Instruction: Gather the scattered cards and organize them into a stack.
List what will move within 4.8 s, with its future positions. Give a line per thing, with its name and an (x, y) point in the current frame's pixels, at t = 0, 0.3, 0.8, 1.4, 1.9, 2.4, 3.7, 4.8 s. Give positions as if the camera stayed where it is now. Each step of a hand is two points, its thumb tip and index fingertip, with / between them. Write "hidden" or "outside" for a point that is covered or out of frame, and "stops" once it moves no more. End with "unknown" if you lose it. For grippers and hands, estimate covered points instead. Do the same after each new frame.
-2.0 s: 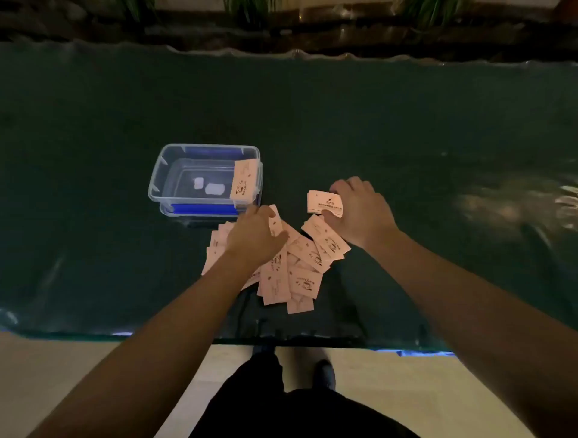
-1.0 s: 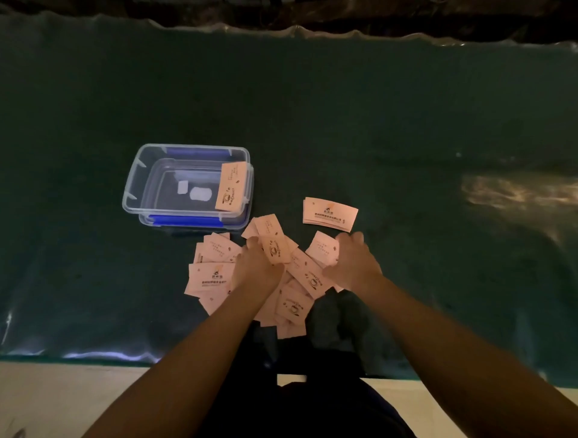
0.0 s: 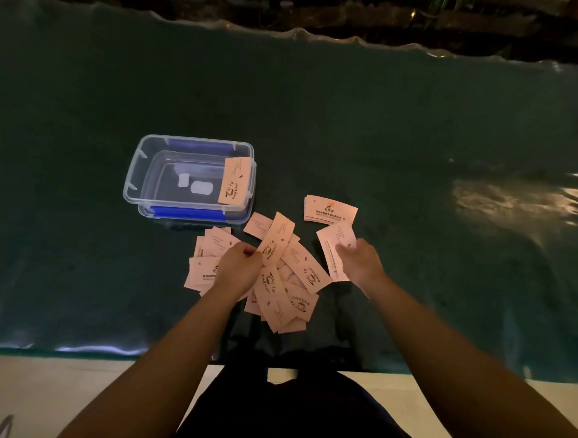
bunch of pink cards: (336, 249) (322, 252) (301, 265) (322, 267) (329, 275) (331, 281) (279, 233) (293, 298)
left hand: (260, 253)/(261, 252) (251, 252)/(251, 249) (277, 267)/(275, 259) (281, 290)/(265, 262) (283, 315)/(291, 280) (328, 292)/(319, 259) (287, 307)/(260, 279) (293, 320)/(274, 310)
right hand: (338, 244)/(351, 245) (320, 247)/(330, 250) (303, 259)/(312, 255) (323, 267)/(324, 262) (332, 276)/(332, 270) (333, 282)/(331, 276) (288, 236)/(281, 216) (327, 307)/(299, 293)

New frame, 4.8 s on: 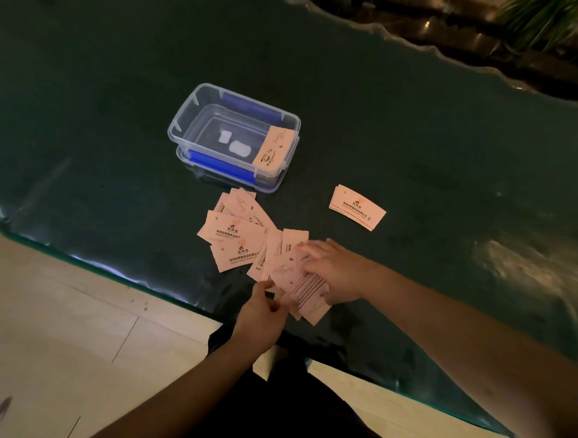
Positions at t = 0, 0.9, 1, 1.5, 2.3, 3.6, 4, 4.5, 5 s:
bunch of pink cards: (297, 276) (319, 263) (308, 260) (320, 264) (325, 282) (341, 276) (347, 279) (297, 251) (237, 233)
left hand: (291, 297)/(275, 283) (284, 265)/(280, 252) (289, 265)/(284, 250) (313, 274)/(308, 249) (282, 273)/(261, 249) (301, 290)/(292, 275) (305, 304)/(287, 268) (246, 264)/(247, 227) (230, 262)/(215, 233)
right hand: (328, 297)/(304, 275) (320, 267)/(319, 256) (312, 264)/(312, 254) (316, 265)/(323, 255) (325, 287)/(321, 272) (341, 279)/(335, 261) (347, 281)/(342, 266) (290, 252)/(291, 228) (237, 248)/(241, 217)

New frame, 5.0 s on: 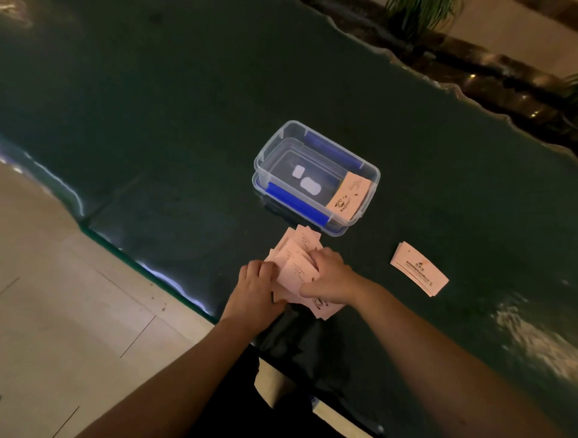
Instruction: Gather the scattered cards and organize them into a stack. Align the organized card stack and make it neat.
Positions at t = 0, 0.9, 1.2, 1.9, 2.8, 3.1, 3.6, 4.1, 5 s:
bunch of pink cards: (300, 273) (340, 275) (330, 268) (310, 265) (382, 257) (398, 273) (379, 272) (401, 264) (428, 268)
left hand: (288, 301)/(276, 268) (283, 272)/(266, 239) (297, 271)/(283, 243) (302, 249)/(297, 253) (377, 286)/(385, 244) (392, 303)/(401, 260) (388, 299)/(392, 264) (402, 288)/(402, 261) (427, 260)/(403, 256)
right hand: (300, 290)/(304, 256) (334, 278)/(339, 255) (324, 269)/(333, 250) (305, 266)/(309, 249) (360, 283)/(375, 247) (373, 297)/(394, 263) (367, 292)/(378, 266) (408, 288)/(417, 266) (445, 270)/(439, 276)

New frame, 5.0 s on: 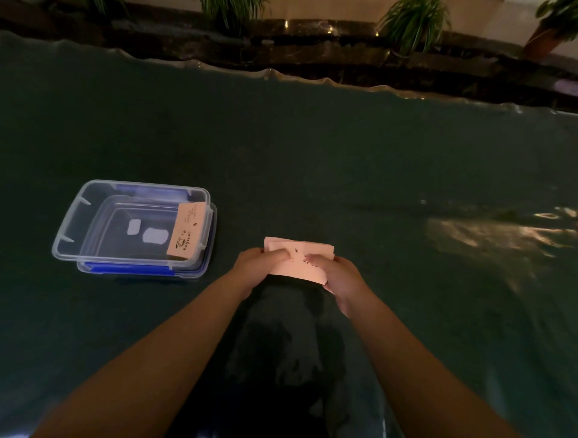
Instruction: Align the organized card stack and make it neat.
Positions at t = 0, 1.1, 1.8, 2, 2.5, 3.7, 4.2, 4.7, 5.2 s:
bunch of pink cards: (299, 259) (289, 284) (261, 282) (259, 269) (249, 270) (250, 275) (258, 274) (266, 283) (265, 286)
left hand: (290, 254)/(277, 257) (283, 288)/(282, 253) (254, 307)/(257, 259) (258, 303)/(253, 252) (266, 306)/(243, 238) (258, 304)/(248, 251) (250, 301)/(244, 253) (257, 314)/(241, 257) (255, 316)/(238, 253)
right hand: (309, 256)/(314, 259) (299, 302)/(304, 260) (257, 312)/(264, 263) (243, 307)/(260, 257) (239, 308)/(269, 243) (247, 311)/(283, 244) (262, 311)/(277, 271) (274, 314)/(295, 259) (275, 313)/(299, 254)

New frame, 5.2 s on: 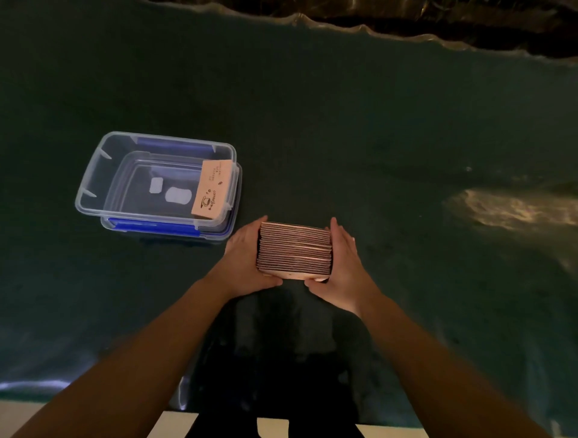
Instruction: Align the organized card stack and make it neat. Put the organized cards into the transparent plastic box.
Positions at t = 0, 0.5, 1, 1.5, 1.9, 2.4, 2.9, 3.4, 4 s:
bunch of pink cards: (294, 251) (294, 253) (294, 250) (294, 249) (294, 251) (295, 247) (295, 252) (251, 218) (138, 158)
left hand: (283, 282)/(266, 216) (285, 280)/(272, 225) (285, 278)/(271, 220) (286, 276)/(269, 218) (283, 279)/(270, 220) (285, 275)/(270, 220) (281, 280)/(272, 231) (242, 240)/(241, 204) (132, 162)/(137, 148)
right hand: (304, 280)/(331, 219) (307, 281)/(324, 222) (306, 279)/(324, 218) (304, 277)/(322, 218) (306, 280)/(326, 217) (308, 276)/(327, 222) (302, 283)/(316, 234) (258, 266)/(271, 232) (127, 171)/(156, 146)

